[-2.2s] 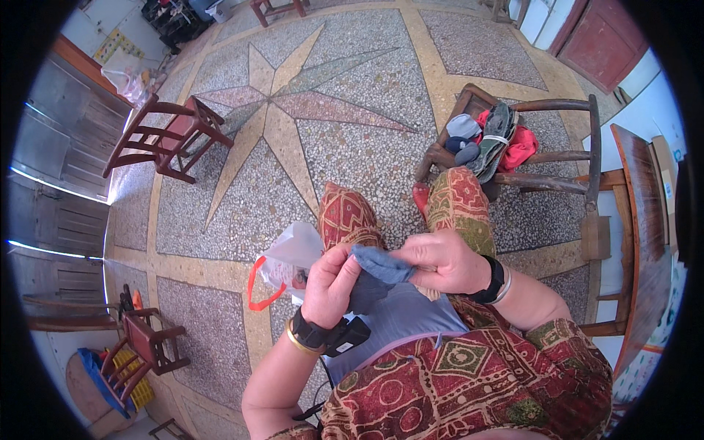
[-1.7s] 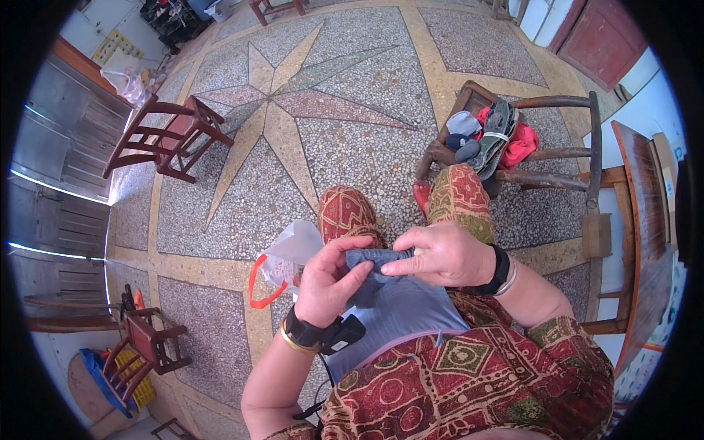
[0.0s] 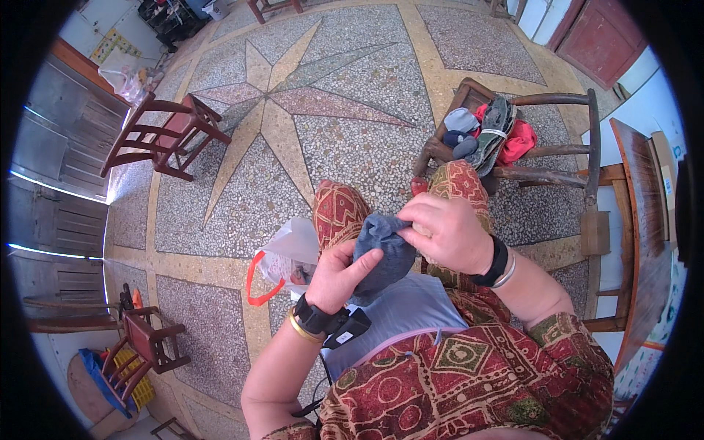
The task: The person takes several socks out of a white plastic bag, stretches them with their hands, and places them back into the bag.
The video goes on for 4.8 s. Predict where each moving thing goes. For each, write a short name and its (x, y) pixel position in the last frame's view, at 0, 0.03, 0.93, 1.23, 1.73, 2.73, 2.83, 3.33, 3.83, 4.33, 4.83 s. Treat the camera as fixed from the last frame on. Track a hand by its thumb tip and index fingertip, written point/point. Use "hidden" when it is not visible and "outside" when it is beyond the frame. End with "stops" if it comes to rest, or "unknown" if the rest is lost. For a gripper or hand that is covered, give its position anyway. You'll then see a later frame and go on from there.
blue-gray sock: (383, 251) (383, 252) (378, 255) (381, 258) (376, 259) (377, 238) (379, 250) (367, 265) (379, 268) (383, 252) (374, 256)
pair of beige nylon socks: (421, 230) (420, 232) (443, 242) (434, 265) (446, 248) (432, 245) (431, 242) (431, 244) (431, 247) (428, 244) (416, 266)
left hand: (379, 256)/(381, 241) (376, 254)/(381, 242) (363, 267)/(368, 248) (373, 269)/(373, 245) (346, 256)/(357, 253) (359, 253)/(369, 238) (355, 249)/(367, 234) (349, 245)/(363, 233) (369, 264)/(374, 248) (376, 268)/(373, 257) (343, 242)/(358, 238)
right hand: (408, 233)/(406, 220) (405, 235)/(404, 223) (419, 241)/(411, 214) (404, 263)/(395, 242) (419, 242)/(412, 232) (404, 236)/(396, 222) (403, 232)/(396, 216) (395, 257)/(382, 242) (409, 263)/(398, 233) (402, 242)/(398, 226) (393, 270)/(388, 250)

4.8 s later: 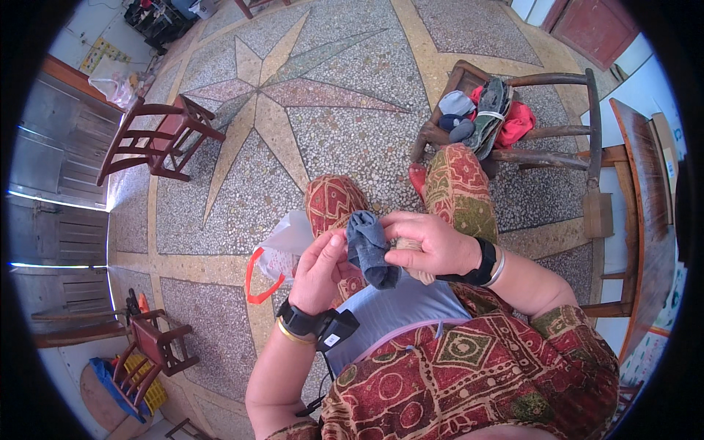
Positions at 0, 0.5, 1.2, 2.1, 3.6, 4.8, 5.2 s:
blue-gray sock: (370, 249) (372, 240) (375, 244) (391, 229) (379, 253) (363, 234) (362, 237)
pair of beige nylon socks: (412, 257) (414, 266) (411, 276) (429, 254) (426, 288) (424, 244) (413, 266)
left hand: (336, 236)/(353, 231) (366, 256)/(359, 228) (377, 260)/(368, 261) (375, 264)/(366, 253) (380, 259)/(386, 241) (340, 242)/(345, 220) (354, 250)/(349, 235)
right hand: (389, 262)/(383, 242) (390, 244)/(377, 232) (381, 273)/(378, 248) (407, 224)/(391, 222) (398, 264)/(381, 250) (398, 247)/(400, 222) (388, 258)/(387, 246)

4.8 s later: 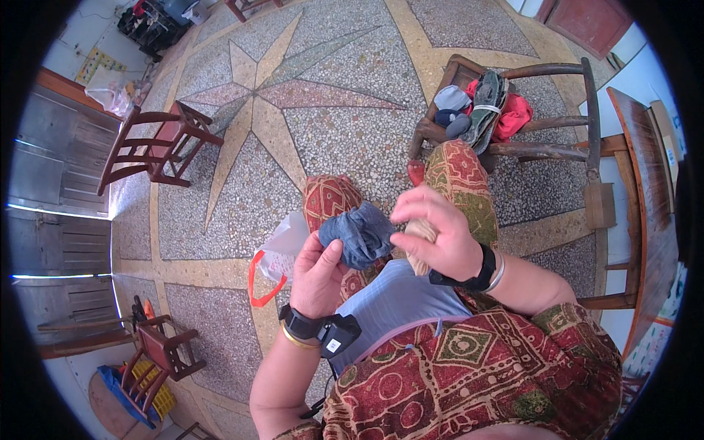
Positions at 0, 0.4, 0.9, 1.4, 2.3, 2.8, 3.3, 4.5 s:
blue-gray sock: (359, 234) (357, 237) (363, 250) (361, 254) (364, 257) (370, 274) (375, 288) (345, 258)
pair of beige nylon socks: (419, 243) (409, 265) (421, 260) (427, 261) (428, 267) (438, 253) (422, 270) (401, 271)
left hand: (336, 243)/(341, 222) (350, 251)/(344, 236) (358, 261)/(350, 244) (354, 270)/(345, 259) (347, 278)/(337, 276) (346, 293)/(346, 293) (365, 296)/(350, 291) (345, 261)/(327, 231)
right hand: (393, 247)/(394, 222) (383, 258)/(382, 246) (393, 256)/(385, 248) (403, 252)/(399, 246) (401, 264)/(404, 257) (413, 254)/(410, 248) (406, 282)/(396, 275) (377, 273)/(380, 259)

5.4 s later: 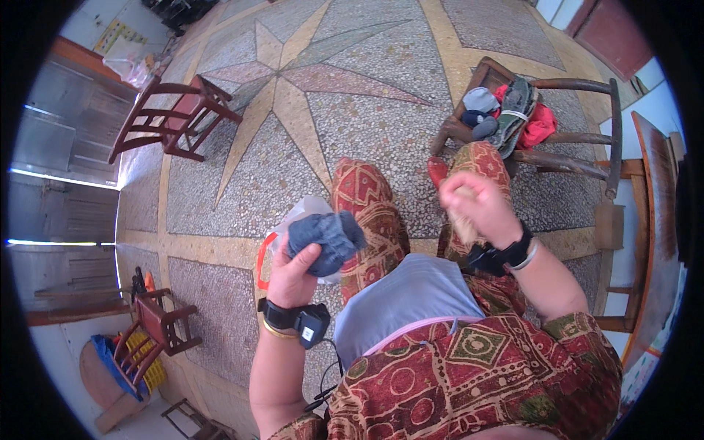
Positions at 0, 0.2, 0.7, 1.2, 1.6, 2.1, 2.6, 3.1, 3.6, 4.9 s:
blue-gray sock: (326, 241) (270, 248) (329, 269) (314, 266) (312, 264) (322, 258) hidden hidden hidden hidden
pair of beige nylon socks: (463, 218) (496, 187) (479, 197) (479, 198) (478, 197) (479, 197) (457, 210) (397, 240) (384, 233) (389, 237)
left hand: (314, 247)/(314, 221) (251, 248)/(262, 231) (321, 262)/(320, 255) (308, 266)/(290, 265) (310, 264)/(292, 256) (305, 262)/(287, 258) (355, 238)/(358, 220) (388, 252)/(392, 231) (365, 231)/(381, 220) (387, 259)/(394, 230)
right hand: (447, 196)/(446, 196) (486, 163)/(485, 163) (469, 176)/(470, 176) (471, 178)/(472, 178) (469, 178)/(470, 178) (470, 179)/(471, 179) (466, 203)/(450, 178) (423, 239)/(409, 211) (415, 256)/(403, 217) (412, 247)/(408, 236)

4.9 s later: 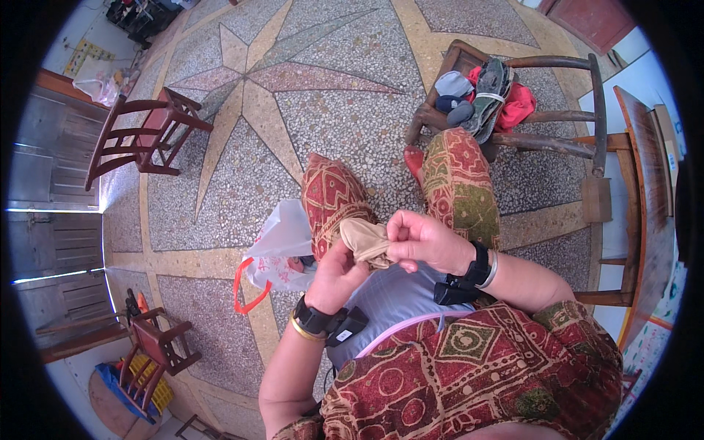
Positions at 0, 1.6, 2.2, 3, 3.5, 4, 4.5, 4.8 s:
pair of beige nylon socks: (366, 241) (374, 250) (364, 218) (360, 221) (359, 238) (376, 249) (375, 259) (380, 251)
left hand: (367, 263)/(371, 232) (352, 256)/(350, 241) (292, 241)/(300, 225) (287, 242)/(288, 231) (298, 251)/(298, 241) (358, 260)/(362, 244) (360, 268)/(375, 255) (345, 257)/(355, 259)
right hand: (391, 250)/(386, 238) (399, 234)/(387, 223) (431, 180)/(413, 184) (431, 176)/(409, 180) (412, 200)/(394, 212) (400, 230)/(387, 242) (387, 260)/(374, 227) (412, 205)/(397, 205)

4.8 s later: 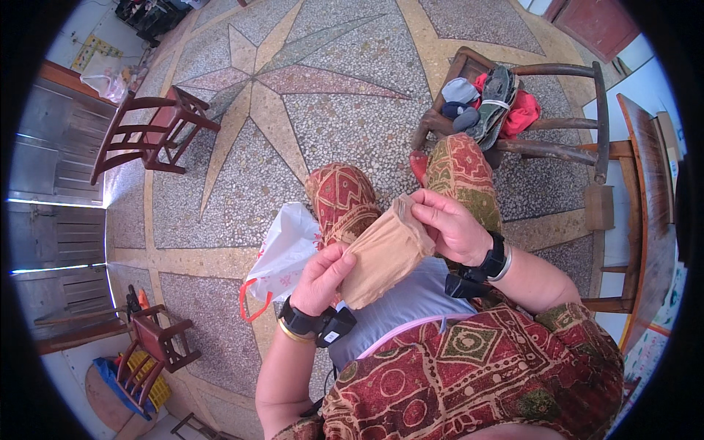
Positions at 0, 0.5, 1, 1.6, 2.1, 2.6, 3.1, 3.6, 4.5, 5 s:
pair of beige nylon socks: (385, 252) (377, 279) (377, 235) (383, 216) (392, 214) (388, 216) (391, 214) stops
left hand: (351, 257)/(360, 259) (365, 270)/(378, 263) (335, 269)/(335, 250) (302, 258)/(304, 253) (307, 243)/(310, 240) (312, 239)/(313, 239) (315, 258)/(307, 256) (352, 291)/(352, 279) (324, 258)/(323, 257) (314, 256)/(309, 257)
right hand: (417, 207)/(403, 207) (397, 241)/(376, 226) (436, 182)/(422, 182) (457, 171)/(448, 166) (467, 175)/(461, 169) (446, 170)/(445, 166) (458, 167)/(457, 164) (462, 174)/(460, 169) (460, 172)/(458, 167) (464, 171)/(462, 163)

